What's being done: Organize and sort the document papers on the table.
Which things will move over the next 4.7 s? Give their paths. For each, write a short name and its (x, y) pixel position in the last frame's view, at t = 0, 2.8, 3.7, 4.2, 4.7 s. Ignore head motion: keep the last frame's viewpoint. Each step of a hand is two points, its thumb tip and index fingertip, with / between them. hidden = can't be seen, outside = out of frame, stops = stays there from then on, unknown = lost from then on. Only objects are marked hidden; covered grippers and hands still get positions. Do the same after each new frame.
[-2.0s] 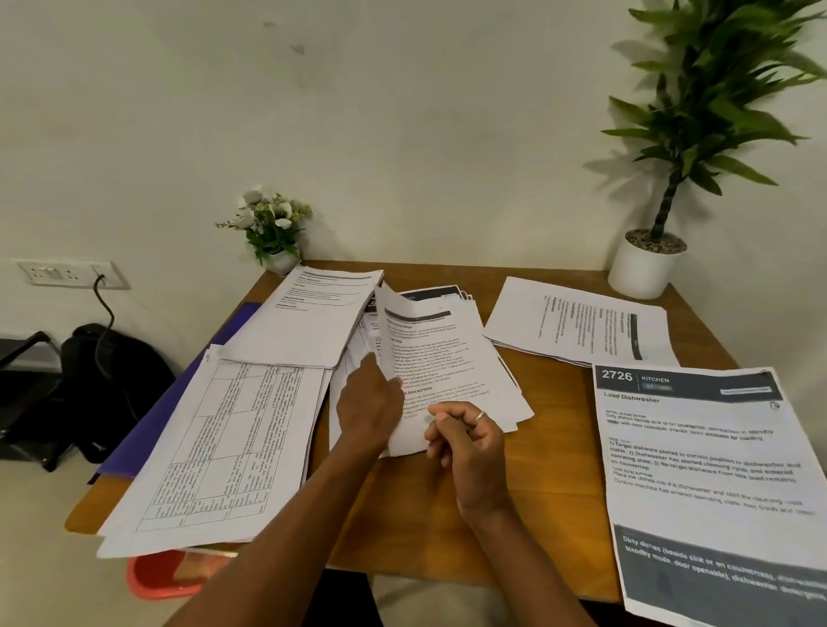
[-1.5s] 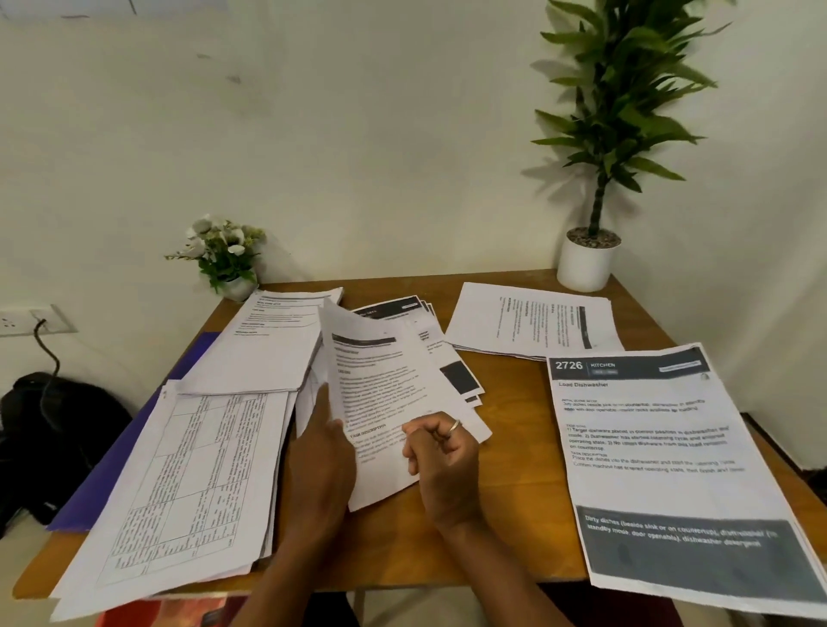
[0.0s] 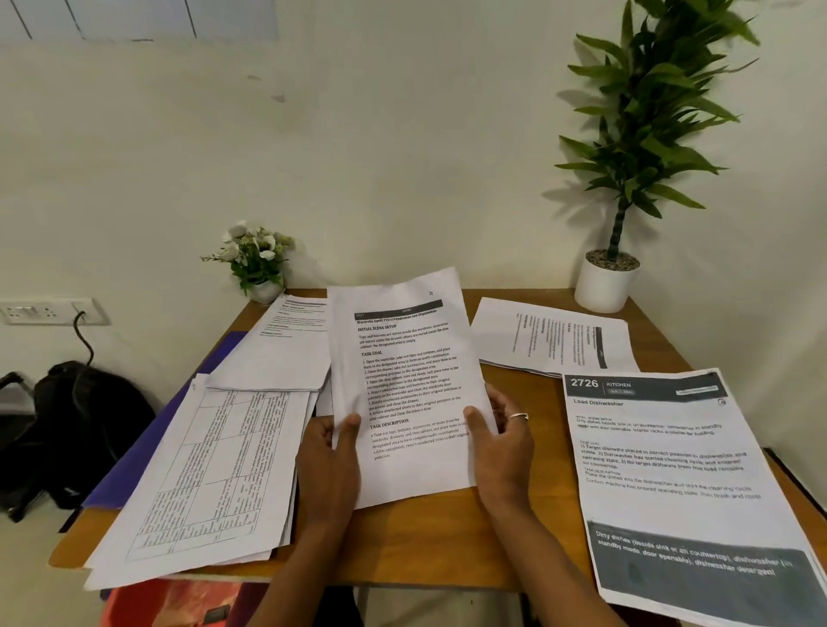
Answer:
white text sheets with thin dark heading bar: (407, 385) (371, 482) (440, 448) (437, 436) (482, 418)
left hand: (355, 414)/(348, 429) (319, 430)/(330, 430) (389, 416)/(392, 417) (501, 289)/(511, 293) (546, 333)/(551, 310)
right hand: (471, 407)/(487, 388) (379, 449)/(401, 468) (481, 404)/(474, 395) (490, 396)/(487, 407) (506, 390)/(507, 406)

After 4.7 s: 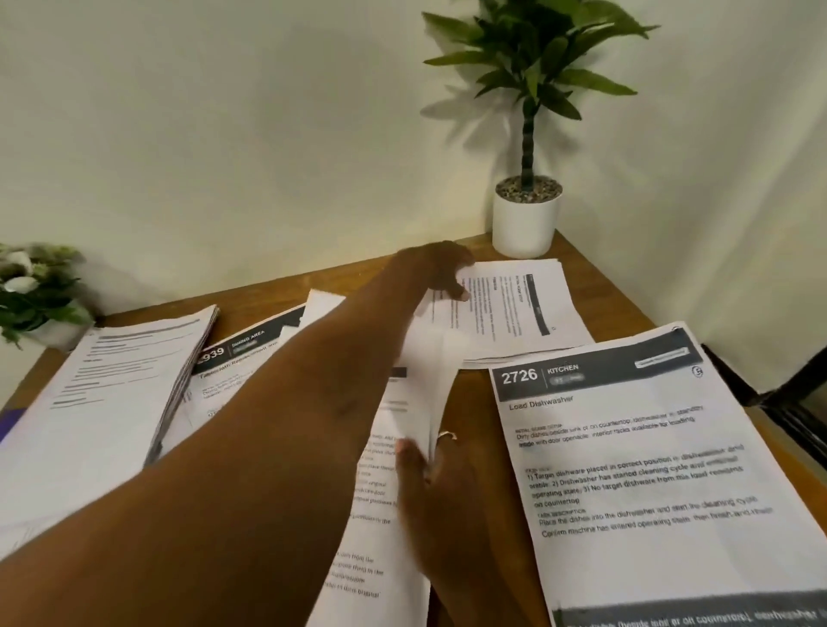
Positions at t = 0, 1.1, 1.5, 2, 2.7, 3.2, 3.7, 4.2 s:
white text sheets with thin dark heading bar: (381, 485) (354, 468) (355, 446) (417, 609) outside outside (318, 597) (276, 605)
stack of white printed text pages: (491, 310) (488, 252) (333, 87) (128, 403) (126, 556) (132, 591) (146, 574) hidden
left hand: (465, 303)/(467, 269) (443, 214)/(458, 208) (248, 142)/(258, 151) (91, 467)/(109, 434) (190, 588)/(184, 561) (203, 623)/(221, 608) (149, 604)/(205, 571) (186, 625)/(201, 591)
right hand: (410, 429)/(415, 454) (445, 422)/(428, 434) (460, 417)/(436, 421) (501, 478)/(478, 479) (451, 514)/(439, 497) (388, 547)/(418, 535) (400, 465)/(415, 456) (327, 500)/(363, 461)

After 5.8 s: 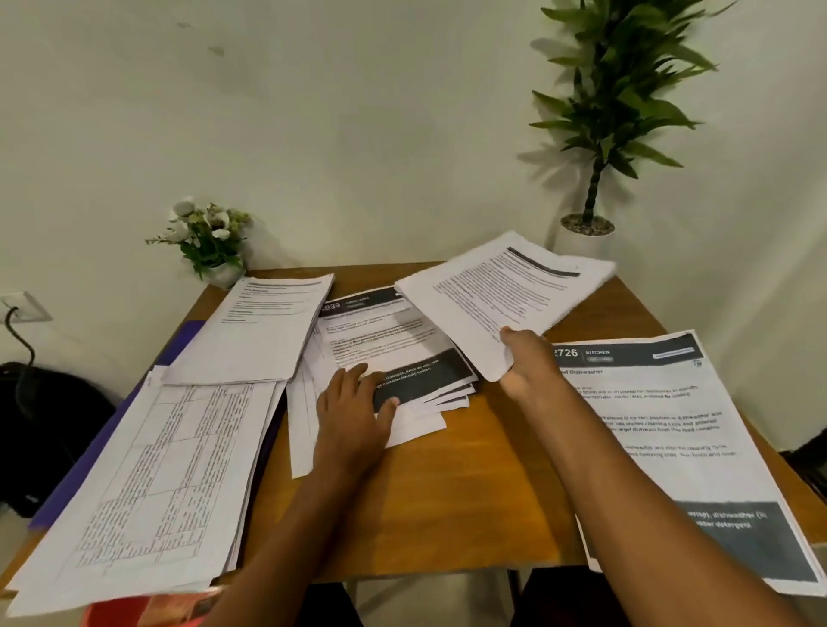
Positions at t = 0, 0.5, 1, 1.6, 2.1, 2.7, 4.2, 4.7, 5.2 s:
white text sheets with thin dark heading bar: (504, 295) (525, 299) (544, 302) stops
dark-banded sheet 2939 Dining Area: (388, 345) (388, 345) (388, 345) (388, 345) (352, 327) (350, 298) (347, 408) (315, 417) (288, 426)
dark-banded sheet 3667 Dressing Table: hidden hidden hidden hidden hidden hidden hidden (395, 358) (388, 341)
left hand: (390, 398)/(380, 378) (395, 395)/(381, 372) (394, 396)/(382, 372) (393, 398)/(383, 382) (399, 400)/(384, 392) (385, 378)/(359, 359) (337, 395)/(335, 377) unknown

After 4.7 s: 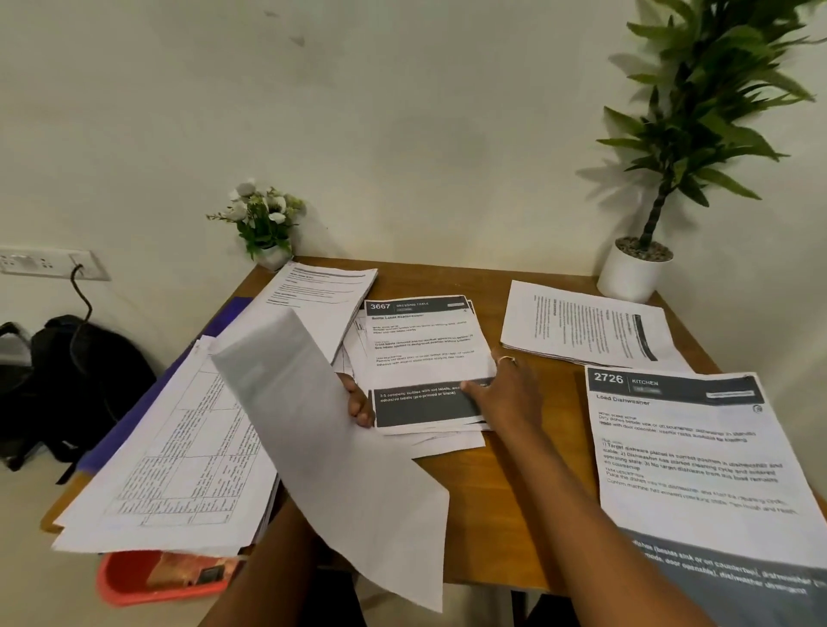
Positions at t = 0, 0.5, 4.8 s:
dark-banded sheet 2939 Dining Area: (389, 397) (359, 413) hidden
dark-banded sheet 3667 Dressing Table: (429, 359) (427, 341) hidden
right hand: (459, 379)/(488, 359) (497, 353)/(494, 346) unknown

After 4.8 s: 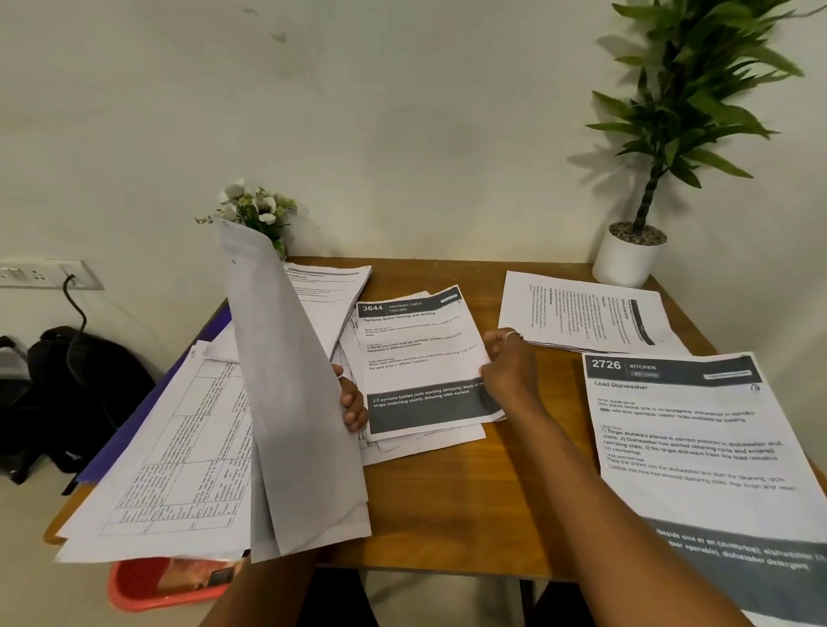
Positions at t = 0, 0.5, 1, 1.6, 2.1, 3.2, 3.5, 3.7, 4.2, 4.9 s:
dark-banded sheet 2939 Dining Area: hidden hidden (365, 389) (380, 381) (387, 376) (403, 379) (422, 384) (424, 392) (450, 312) (471, 355)
dark-banded sheet 3667 Dressing Table: hidden hidden (289, 296) (297, 299) (300, 296) (313, 293) (340, 293) (354, 295) (419, 189) hidden
dark-banded sheet 3644 Dressing Table: hidden (478, 265) (439, 329) (436, 301) (388, 265) (437, 255) (458, 261) (477, 275) (599, 225) hidden
dark-banded sheet 3087 Balcony: hidden (430, 377) hidden hidden (452, 310) (481, 276) (476, 248) (472, 225) (459, 154) hidden

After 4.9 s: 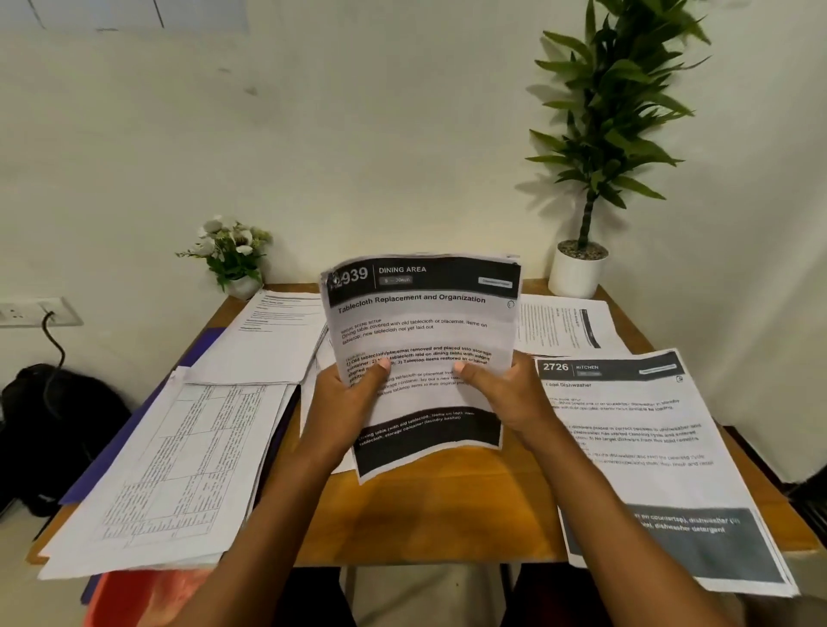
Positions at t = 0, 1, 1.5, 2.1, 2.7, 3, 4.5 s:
dark-banded sheet 2939 Dining Area: (424, 359) (416, 342) (419, 373) (488, 442) (587, 442) (604, 447) (476, 331)
dark-banded paper stack 2726 Kitchen: (649, 456) (649, 456) (649, 456) (649, 456) (672, 419) (681, 415) (577, 302)
left hand: (384, 357)/(384, 354) (379, 389)/(375, 381) (374, 365)/(376, 349) (443, 419)/(447, 403) (541, 416)/(539, 405) (559, 418)/(564, 411) (431, 344)/(425, 331)
right hand: (455, 364)/(464, 342) (454, 398)/(470, 387) (471, 378)/(466, 360) (546, 408)/(533, 392) (667, 459)/(693, 440) (663, 447)/(684, 425) (520, 356)/(529, 339)

